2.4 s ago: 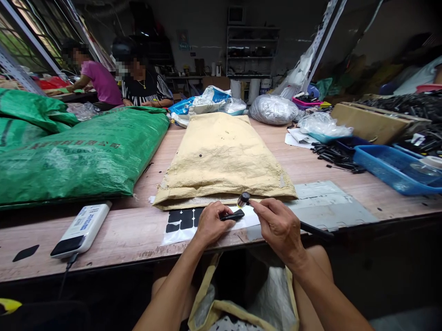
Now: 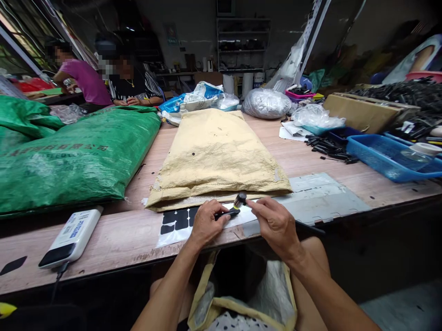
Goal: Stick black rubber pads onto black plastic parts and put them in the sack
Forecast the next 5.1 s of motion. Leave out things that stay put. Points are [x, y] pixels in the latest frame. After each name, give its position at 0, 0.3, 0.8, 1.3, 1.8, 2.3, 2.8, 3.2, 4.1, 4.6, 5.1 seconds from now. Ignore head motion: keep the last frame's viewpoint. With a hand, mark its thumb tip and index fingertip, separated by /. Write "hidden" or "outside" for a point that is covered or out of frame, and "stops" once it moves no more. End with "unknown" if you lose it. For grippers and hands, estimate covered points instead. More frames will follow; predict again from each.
small mallet with yellow tip and black handle: [266, 211] [275, 203] [277, 205] [277, 205] [277, 205] [276, 205] [277, 205] [278, 206] [275, 215] [256, 232] [258, 234]
black plastic part: hidden hidden hidden hidden hidden hidden hidden [217, 186] [228, 215] [225, 217] [225, 217]
left hand: [228, 216]/[229, 215] [227, 212]/[230, 213] [226, 209]/[229, 212] [226, 208]/[229, 215] [240, 286]/[244, 281] [229, 213]/[232, 217] [213, 180]/[211, 177] [219, 191]/[216, 190] [223, 219]/[226, 213] stops
right hand: [258, 208]/[245, 201] [264, 198]/[256, 190] [264, 195]/[258, 187] [264, 196]/[258, 187] [262, 197]/[258, 187] [262, 197]/[258, 187] [262, 197]/[259, 187] [263, 197]/[259, 187] [266, 213]/[265, 209] [249, 228]/[240, 214] [249, 232]/[243, 218]

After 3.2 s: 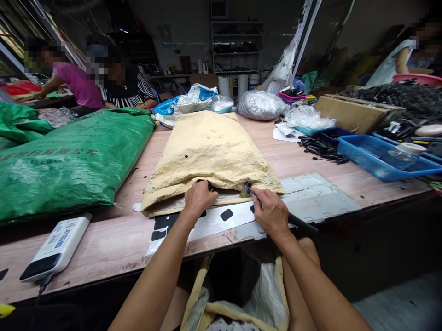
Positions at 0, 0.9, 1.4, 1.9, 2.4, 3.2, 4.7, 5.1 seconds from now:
small mallet with yellow tip and black handle: [271, 208] [268, 218] [249, 235] [250, 238] [252, 237] [253, 238] [277, 216] [277, 216]
black plastic part: [211, 188] [221, 218] [218, 221] [219, 221] [220, 219] [218, 218] [209, 213] [211, 216]
left hand: [213, 194]/[210, 193] [217, 223]/[220, 216] [218, 225]/[219, 218] [218, 225]/[218, 220] [219, 223]/[218, 217] [220, 221]/[218, 218] [207, 210]/[204, 210] [211, 216]/[205, 216]
right hand: [257, 199]/[253, 189] [259, 216]/[258, 211] [242, 232]/[234, 217] [242, 235]/[236, 221] [243, 233]/[237, 218] [246, 229]/[234, 212] [209, 220]/[214, 219] [213, 222]/[218, 227]

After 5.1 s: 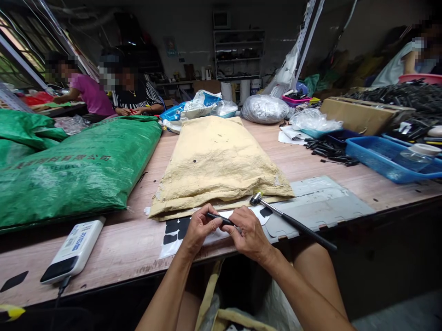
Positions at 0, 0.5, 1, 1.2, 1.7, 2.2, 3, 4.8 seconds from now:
black plastic part: [222, 219] [222, 220] [223, 221] [223, 221] [225, 221] [227, 220] [235, 244] hidden
left hand: [223, 220]/[215, 219] [222, 217]/[216, 219] [226, 220]/[219, 224] [226, 220]/[219, 224] [227, 217]/[219, 226] [227, 216]/[220, 226] [218, 208]/[223, 224] [223, 206]/[220, 206]
right hand: [225, 225]/[229, 230] [222, 229]/[230, 230] [227, 225]/[232, 232] [226, 226]/[234, 235] [227, 227]/[232, 227] [229, 223]/[234, 231] [240, 249]/[245, 252] [275, 217]/[276, 215]

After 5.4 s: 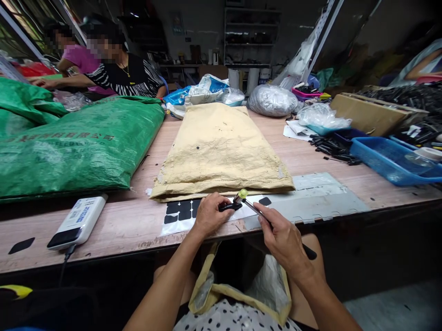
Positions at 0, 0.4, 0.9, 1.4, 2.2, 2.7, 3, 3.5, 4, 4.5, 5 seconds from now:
small mallet with yellow tip and black handle: [266, 219] [259, 222] [267, 217] [274, 203] [277, 201] [276, 202] [275, 201] [277, 201] [275, 202] [264, 225] [269, 226]
black plastic part: [230, 207] [228, 206] [229, 206] [230, 206] [253, 266] hidden hidden hidden hidden hidden hidden
left hand: [231, 209]/[231, 205] [232, 210]/[230, 206] [231, 210]/[230, 206] [230, 205]/[231, 208] [253, 271]/[250, 270] [230, 200]/[229, 205] [203, 168]/[202, 157] [209, 173]/[204, 173] [233, 211]/[233, 207] stops
right hand: [264, 217]/[255, 203] [260, 220]/[245, 206] [266, 215]/[256, 200] [273, 203]/[264, 195] [270, 201]/[264, 193] [270, 201]/[265, 193] [270, 201]/[265, 194] [270, 201]/[265, 194] [270, 202]/[260, 191] [261, 222]/[245, 204] [267, 223]/[250, 204]

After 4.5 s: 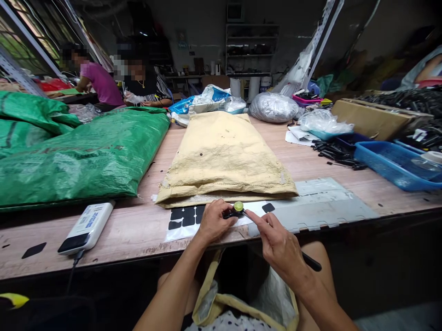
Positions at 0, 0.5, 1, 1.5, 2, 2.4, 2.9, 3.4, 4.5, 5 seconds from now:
small mallet with yellow tip and black handle: [267, 231] [272, 232] [285, 216] [285, 216] [285, 216] [285, 216] [283, 216] [284, 214] [255, 238] [266, 234]
black plastic part: [232, 213] [233, 214] [233, 216] [238, 222] hidden hidden hidden hidden hidden hidden
black plastic part: hidden hidden hidden hidden hidden hidden hidden [217, 181] [229, 214] [234, 214]
left hand: [236, 217]/[234, 214] [235, 218]/[237, 213] [233, 220]/[235, 213] [242, 225]/[241, 221] [243, 286]/[243, 280] [256, 244]/[260, 247] [211, 170]/[210, 166] [219, 189]/[216, 185] [236, 218]/[233, 216] [237, 219]/[235, 214]
right hand: [264, 228]/[248, 210] [270, 230]/[253, 210] [283, 215]/[271, 203] [280, 215]/[272, 202] [279, 215]/[272, 202] [279, 215]/[272, 202] [279, 215]/[272, 202] [278, 215]/[271, 202] [251, 233]/[238, 211] [259, 228]/[249, 207]

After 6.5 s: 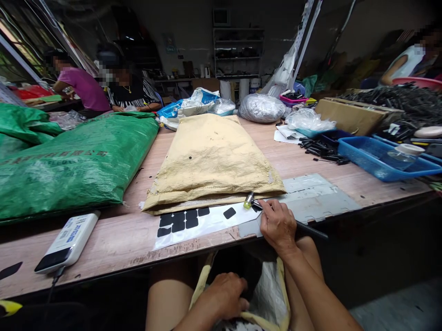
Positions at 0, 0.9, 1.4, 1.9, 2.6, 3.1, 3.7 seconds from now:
small mallet with yellow tip and black handle: [275, 214] [277, 215] [276, 215] [273, 219] [250, 229] [259, 226] [269, 216]
black plastic part: hidden hidden [215, 186] [219, 213] [217, 214] [221, 214] [221, 216]
left hand: [251, 314]/[252, 299] [223, 174]/[220, 175] [219, 191]/[219, 189] [223, 215]/[223, 211] [223, 218]/[221, 216] [222, 218]/[222, 214] [222, 221]/[222, 212]
right hand: [265, 210]/[259, 200] [265, 211]/[259, 201] [264, 210]/[260, 201] [260, 211]/[255, 205] [239, 219]/[225, 207] [244, 215]/[234, 202] [255, 207]/[249, 200]

